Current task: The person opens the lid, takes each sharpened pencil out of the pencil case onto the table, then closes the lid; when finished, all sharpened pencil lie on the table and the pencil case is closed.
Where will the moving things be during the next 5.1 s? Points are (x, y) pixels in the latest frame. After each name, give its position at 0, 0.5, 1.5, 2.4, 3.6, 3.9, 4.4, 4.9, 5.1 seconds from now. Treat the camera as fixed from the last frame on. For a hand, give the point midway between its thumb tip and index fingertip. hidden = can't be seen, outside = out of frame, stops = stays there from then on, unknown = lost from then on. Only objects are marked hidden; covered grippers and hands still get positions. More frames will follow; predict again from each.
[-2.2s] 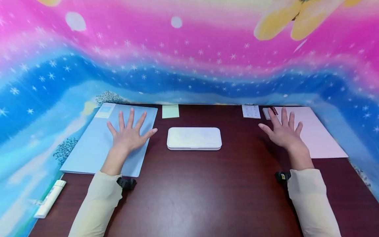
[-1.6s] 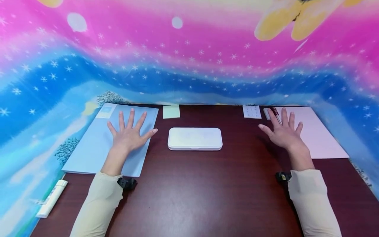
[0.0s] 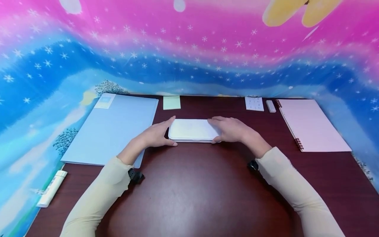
teal pencil: hidden hidden hidden hidden hidden hidden (199, 128) (222, 117) (230, 116)
right hand: (207, 131) (207, 131) (208, 116) (202, 112) (207, 133) (207, 135) (208, 131) (229, 121) (239, 120)

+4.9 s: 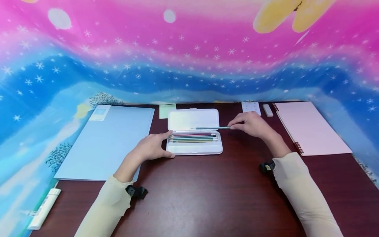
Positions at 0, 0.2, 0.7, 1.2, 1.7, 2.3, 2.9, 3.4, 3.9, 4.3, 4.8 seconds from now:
teal pencil: (216, 128) (223, 126) (242, 127) (251, 130) (251, 132) (241, 130) stops
red pencil: (193, 135) (193, 135) (193, 135) (193, 135) (193, 135) (193, 135) (193, 135) (193, 135) (192, 138) (192, 131) (213, 127)
right hand: (226, 127) (236, 126) (254, 127) (262, 130) (260, 131) (254, 125) (216, 132) (203, 136) (205, 136) (210, 131) (229, 126)

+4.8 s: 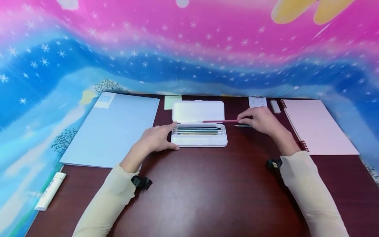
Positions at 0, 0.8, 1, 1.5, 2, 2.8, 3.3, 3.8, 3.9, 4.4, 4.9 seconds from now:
red pencil: (221, 122) (258, 126) (258, 127) (258, 128) (261, 128) stops
yellow pencil: (198, 134) (198, 134) (198, 134) (198, 134) (198, 134) (198, 134) (197, 134) (199, 134) (200, 132) (222, 124) (242, 124)
right hand: (236, 122) (274, 127) (272, 128) (270, 128) (263, 125) (212, 133) (210, 134) (210, 133) (211, 132) (233, 124) (254, 123)

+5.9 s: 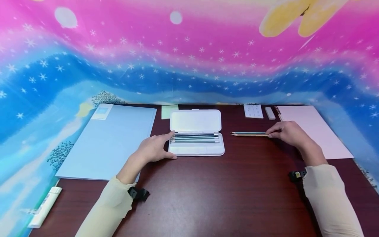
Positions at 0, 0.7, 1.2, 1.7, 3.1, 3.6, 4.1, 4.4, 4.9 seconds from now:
teal pencil: hidden (195, 141) (195, 141) (194, 141) (238, 129) (254, 134) (256, 137) stops
right hand: (264, 135) (259, 128) (221, 136) (208, 141) (255, 130) (270, 135) (271, 137) (271, 136) (247, 125)

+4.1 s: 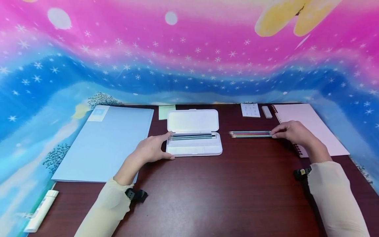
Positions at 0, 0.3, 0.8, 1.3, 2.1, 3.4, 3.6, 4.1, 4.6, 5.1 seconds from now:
teal pencil: hidden hidden (193, 139) (193, 139) (191, 141) (235, 130) (242, 130) (253, 133) (254, 138) (254, 138)
right hand: (268, 135) (268, 135) (245, 124) (210, 131) (203, 140) (250, 129) (257, 130) (268, 135) stops

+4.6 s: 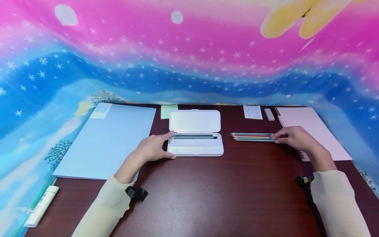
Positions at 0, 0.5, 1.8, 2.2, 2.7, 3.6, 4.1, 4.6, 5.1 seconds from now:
teal pencil: (194, 138) (194, 138) (193, 138) (193, 142) (197, 139) (235, 131) (254, 134) (257, 140) (256, 143)
right hand: (270, 140) (268, 140) (206, 139) (205, 141) (210, 137) (247, 133) (267, 137) (272, 141) (270, 142)

